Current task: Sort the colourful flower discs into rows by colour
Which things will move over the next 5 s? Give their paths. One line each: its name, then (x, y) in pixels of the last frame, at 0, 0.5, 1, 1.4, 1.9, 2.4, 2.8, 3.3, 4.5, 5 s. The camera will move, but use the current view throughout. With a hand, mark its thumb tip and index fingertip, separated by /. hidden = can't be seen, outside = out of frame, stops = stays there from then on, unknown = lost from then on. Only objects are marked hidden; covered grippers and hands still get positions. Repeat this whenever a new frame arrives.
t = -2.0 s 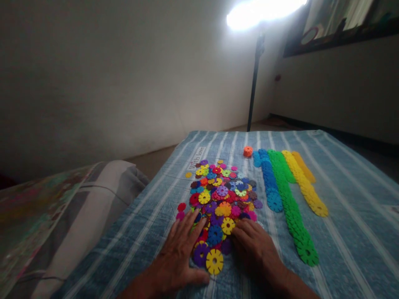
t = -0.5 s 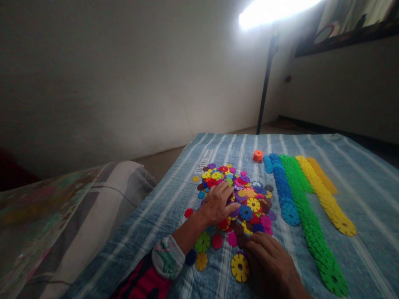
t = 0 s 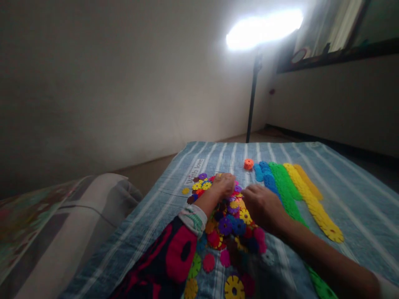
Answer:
pile of mixed colourful flower discs: (226, 221) (231, 217) (232, 218) (223, 225) (218, 226) stops
left hand: (234, 184)/(234, 184) (235, 179)/(236, 179) (235, 179)/(234, 181) (216, 188)/(216, 191) (210, 191)/(201, 185) (218, 194)/(214, 188) (215, 193)/(212, 190) (217, 192)/(217, 188) (210, 188)/(212, 186) (211, 190)/(213, 188)
right hand: (245, 201)/(243, 205) (241, 178)/(239, 181) (241, 181)/(240, 183) (237, 189)/(239, 192) (233, 203)/(239, 194) (228, 207)/(233, 199) (231, 209)/(237, 203) (227, 210)/(231, 200) (231, 196)/(234, 199) (229, 197)/(233, 197)

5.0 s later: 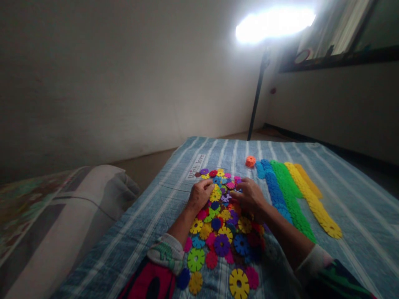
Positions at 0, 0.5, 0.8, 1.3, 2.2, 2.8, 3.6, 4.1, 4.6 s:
small orange-yellow flower disc: hidden hidden (231, 184) (232, 187) (235, 191) (232, 188) (323, 192) stops
right hand: (231, 192)/(235, 192) (231, 185)/(233, 185) (236, 181)/(238, 180) (232, 185)/(234, 188) (235, 192)/(238, 191) (233, 189)/(234, 190) (320, 191)/(320, 195) (320, 192)/(316, 190) (320, 196)/(321, 199)

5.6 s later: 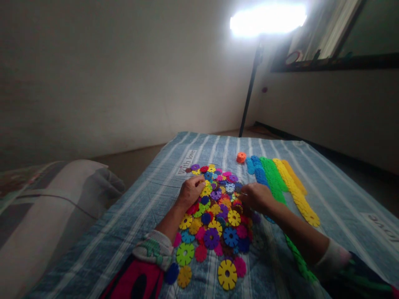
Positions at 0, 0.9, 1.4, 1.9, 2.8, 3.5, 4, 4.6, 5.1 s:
left hand: (204, 183)/(206, 183) (204, 183)/(206, 183) (204, 183)/(207, 183) (204, 183)/(207, 184) (207, 185)/(209, 190) stops
right hand: (240, 196)/(243, 199) (234, 187)/(235, 193) (225, 191)/(224, 190) (219, 191)/(219, 190) (221, 190)/(220, 191) (229, 186)/(228, 187) (232, 189)/(229, 189) (223, 196)/(221, 193) (224, 195)/(225, 194)

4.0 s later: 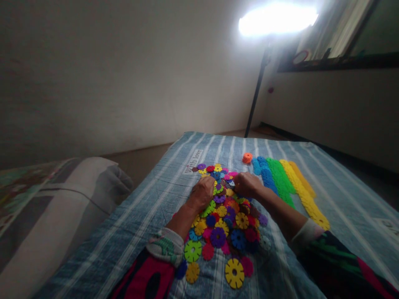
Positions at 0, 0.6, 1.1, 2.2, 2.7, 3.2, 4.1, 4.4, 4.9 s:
small orange-yellow flower disc: hidden (226, 191) hidden (255, 187) (315, 190) (314, 190) (316, 196) stops
right hand: (238, 188)/(236, 189) (230, 195)/(227, 192) (230, 194)/(232, 193) (261, 189)/(256, 191) (316, 193)/(310, 191) (316, 194)/(310, 187) (268, 209)/(263, 209) (244, 225)/(244, 220) (244, 248)/(251, 249)

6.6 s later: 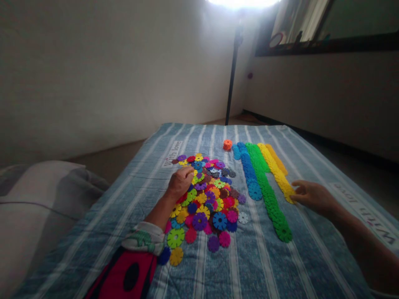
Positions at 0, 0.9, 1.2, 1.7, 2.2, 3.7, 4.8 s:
small orange-yellow flower disc: hidden hidden hidden (186, 216) hidden (286, 172) (287, 173)
right hand: (291, 194)/(288, 187) (208, 200)/(208, 204) (202, 201)/(203, 203) (197, 215)/(196, 219) (184, 218)/(185, 220) (285, 173)/(283, 172) (286, 174)/(285, 172)

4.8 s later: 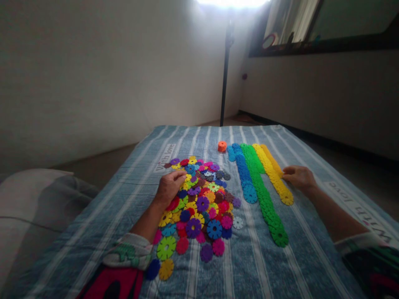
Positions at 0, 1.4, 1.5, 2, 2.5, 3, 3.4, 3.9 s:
small orange-yellow flower disc: hidden (228, 215) (228, 215) (226, 217) (225, 219) (232, 208) stops
right hand: (282, 175)/(281, 173) (234, 220)/(231, 219) (232, 220)/(229, 218) (233, 224)/(232, 219) (226, 220)/(231, 224) (236, 210)/(234, 214) (231, 207)/(226, 206) (229, 208)/(228, 210)

